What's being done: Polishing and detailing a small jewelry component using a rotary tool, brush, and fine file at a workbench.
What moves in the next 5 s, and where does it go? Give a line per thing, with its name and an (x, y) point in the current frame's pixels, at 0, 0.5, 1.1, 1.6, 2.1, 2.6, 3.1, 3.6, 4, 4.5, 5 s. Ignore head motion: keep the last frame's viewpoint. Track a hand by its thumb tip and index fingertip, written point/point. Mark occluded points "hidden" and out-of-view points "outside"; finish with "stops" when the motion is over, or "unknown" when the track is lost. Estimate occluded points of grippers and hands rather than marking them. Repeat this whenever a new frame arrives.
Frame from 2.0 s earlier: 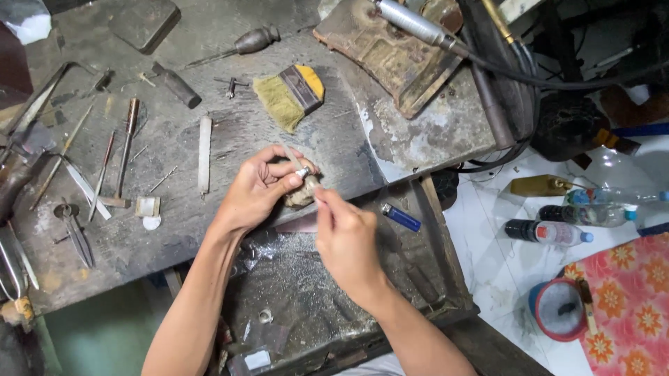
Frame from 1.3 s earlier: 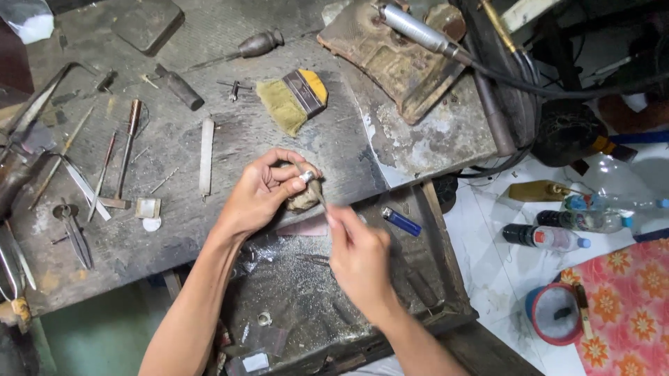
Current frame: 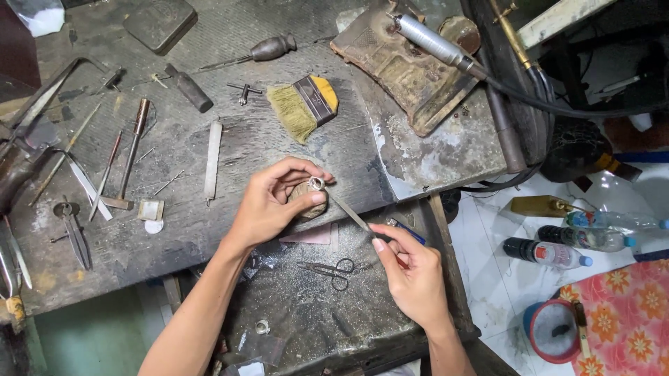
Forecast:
small silver ring: (316, 184) (322, 191) (322, 193) (322, 193) (323, 197) (321, 194) (316, 192) (321, 191) stops
left hand: (324, 199)/(320, 177) (325, 203)/(331, 184) (324, 204)/(331, 185) (327, 202)/(329, 186) (326, 205)/(327, 191) (325, 204)/(332, 185) (327, 205)/(318, 181) (328, 204)/(328, 180) (328, 200)/(325, 188) stops
right hand: (377, 247)/(370, 229) (376, 245)/(374, 235) (371, 242)/(359, 229) (367, 245)/(357, 230) (374, 242)/(363, 229) (381, 237)/(372, 224) (375, 244)/(368, 227) (369, 239)/(361, 225) (363, 232)/(356, 219) (362, 236)/(359, 222) (359, 240)/(359, 224)

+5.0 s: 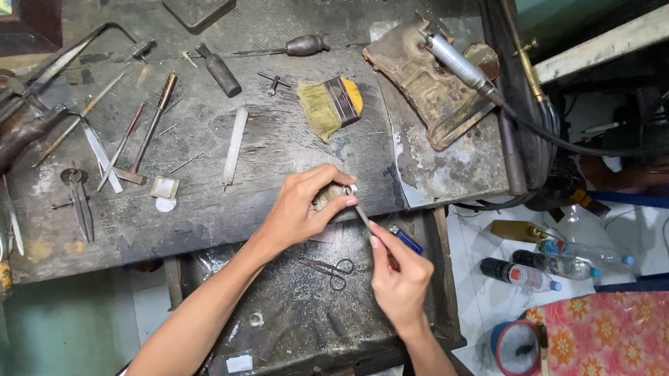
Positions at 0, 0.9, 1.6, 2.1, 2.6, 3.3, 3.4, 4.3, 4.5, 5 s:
small silver ring: (350, 190) (298, 225) (292, 282) (304, 292) (297, 264) (286, 266) (280, 267) (258, 265) (262, 262) (273, 254)
red-handled flat file: (365, 218) (379, 130) (397, 158) stops
yellow-handled paintbrush: (330, 106) (330, 106) (321, 154) (374, 189) (371, 228) (309, 157) (300, 146) (273, 254) (254, 283) (294, 264)
left hand: (356, 200)/(351, 187) (305, 240)/(297, 215) (307, 294)/(304, 277) (310, 302)/(309, 286) (300, 277)/(301, 258) (290, 276)/(291, 260) (284, 276)/(285, 262) (262, 275)/(263, 258) (250, 276)/(266, 256) (267, 260)/(285, 241)
right hand: (375, 241)/(376, 225) (372, 145)/(379, 133) (348, 155)/(323, 161) (391, 190)/(380, 202) (392, 236)/(369, 240) (324, 152)/(324, 123) (293, 158)/(278, 146) (332, 269)/(298, 255) (296, 290)/(276, 274) (335, 266)/(330, 258)

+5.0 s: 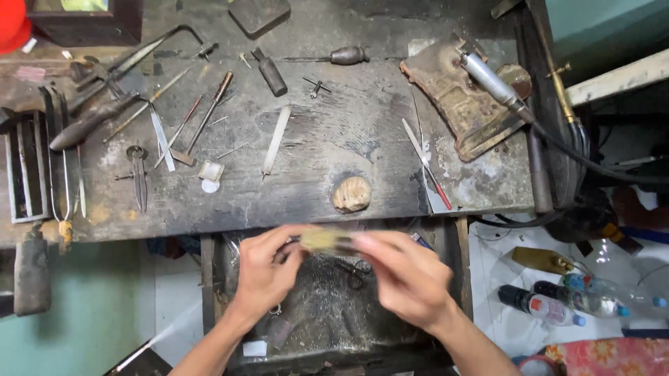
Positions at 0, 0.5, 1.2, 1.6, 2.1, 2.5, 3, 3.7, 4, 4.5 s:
small silver ring: (304, 240) (316, 233) (309, 230) (310, 229) (309, 227) (318, 221) (326, 218) (324, 217) (324, 215) (316, 204)
yellow-handled paintbrush: (329, 242) (355, 231) (358, 228) (411, 157) (360, 114) stops
left hand: (298, 246)/(317, 229) (321, 242)/(317, 224) (319, 233)/(316, 223) (310, 233)/(310, 227) (318, 231)/(314, 223) (326, 228)/(321, 218) (329, 229)/(327, 216) (330, 228)/(324, 205) (327, 226)/(320, 202) (322, 213)/(318, 189)
right hand: (364, 252)/(361, 241) (385, 248)/(393, 234) (387, 242)/(374, 230) (410, 176)/(451, 148) (377, 166)/(395, 135) (385, 216)/(388, 209) (399, 224)/(400, 221) (391, 232)/(390, 230) (391, 234)/(391, 233) (391, 242)/(391, 238)

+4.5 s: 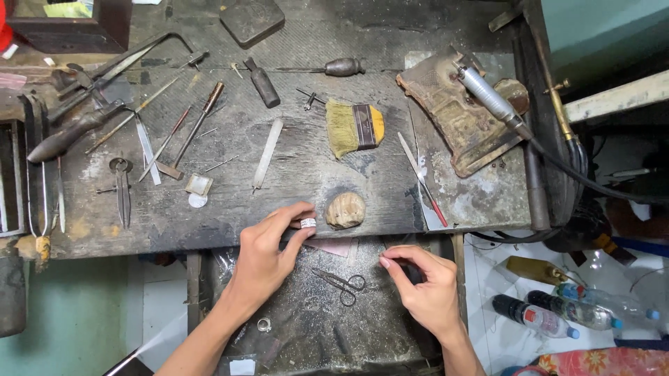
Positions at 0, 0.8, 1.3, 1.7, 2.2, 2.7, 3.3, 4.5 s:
small silver ring: (307, 222) (307, 230) (308, 231) (302, 230) (304, 223) (293, 209) stops
silver rotary tool handpiece: (487, 95) (487, 95) (487, 95) (487, 95) (487, 95) (487, 95) (490, 101) (354, 265)
left hand: (313, 231)/(310, 206) (308, 239)/(307, 226) (311, 240)/(304, 213) (298, 222)/(303, 215) (305, 230)/(301, 210) (303, 216)/(300, 200) (326, 264)/(327, 240) (306, 270)/(310, 274)
right hand: (384, 261)/(384, 257) (378, 262)/(378, 259) (378, 263)/(378, 260) (378, 262)/(377, 258) (379, 262)/(378, 259) (480, 168)/(500, 154) (523, 138)/(538, 138) (305, 139)/(301, 131)

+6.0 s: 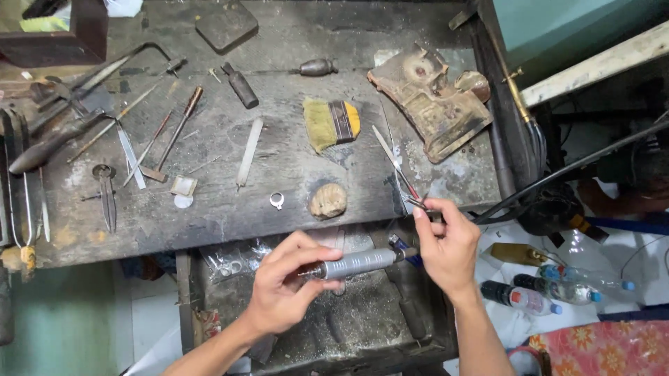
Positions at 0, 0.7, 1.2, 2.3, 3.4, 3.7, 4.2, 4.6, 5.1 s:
silver rotary tool handpiece: (355, 264) (350, 231) (357, 243) (317, 237) (360, 210) (356, 187) (352, 188) stops
small T-shaped chuck key: (422, 207) (394, 229) (341, 258) (317, 245) hidden hidden hidden hidden hidden
left hand: (326, 277)/(332, 254) (317, 252)/(311, 243) (319, 259)/(321, 258) (303, 248)/(303, 251) (273, 222)/(278, 223) (262, 225)/(258, 222) (229, 219)/(235, 208) (214, 213)/(209, 209) (182, 173)/(186, 158)
right hand: (418, 212)/(424, 208) (400, 236)/(404, 231) (349, 269)/(351, 262) (328, 240)/(327, 248) (367, 221)/(355, 199) (358, 188)/(351, 171) (351, 187)/(345, 173) stops

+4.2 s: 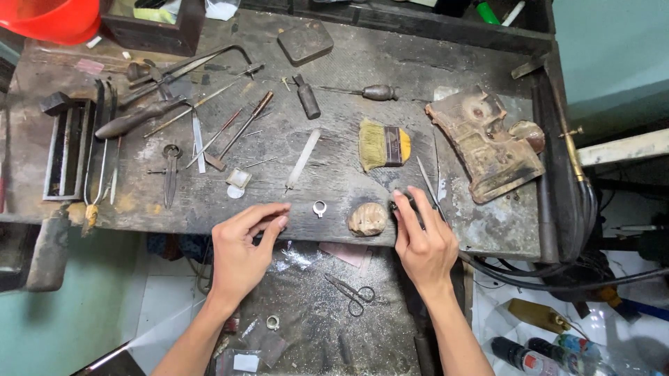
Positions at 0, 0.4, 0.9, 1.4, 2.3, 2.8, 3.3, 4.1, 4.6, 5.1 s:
dark square metal tin: (305, 43) (305, 43) (305, 43) (305, 43) (305, 43) (305, 43) (305, 43) (307, 43) (265, 221) (275, 208)
left hand: (281, 216)/(289, 208) (267, 209)/(263, 203) (247, 166)/(253, 153) (241, 161)/(243, 139) (230, 135)/(224, 116) (217, 172)/(194, 152) (264, 171)/(262, 159) (309, 68)/(290, 8) (283, 241)/(262, 207) (277, 247)/(301, 216)
right hand: (397, 209)/(394, 195) (397, 210)/(394, 199) (397, 211)/(393, 199) (399, 214)/(394, 200) (400, 217)/(395, 202) (395, 216)/(391, 202) (394, 218)/(397, 206) (410, 216)/(408, 208) stops

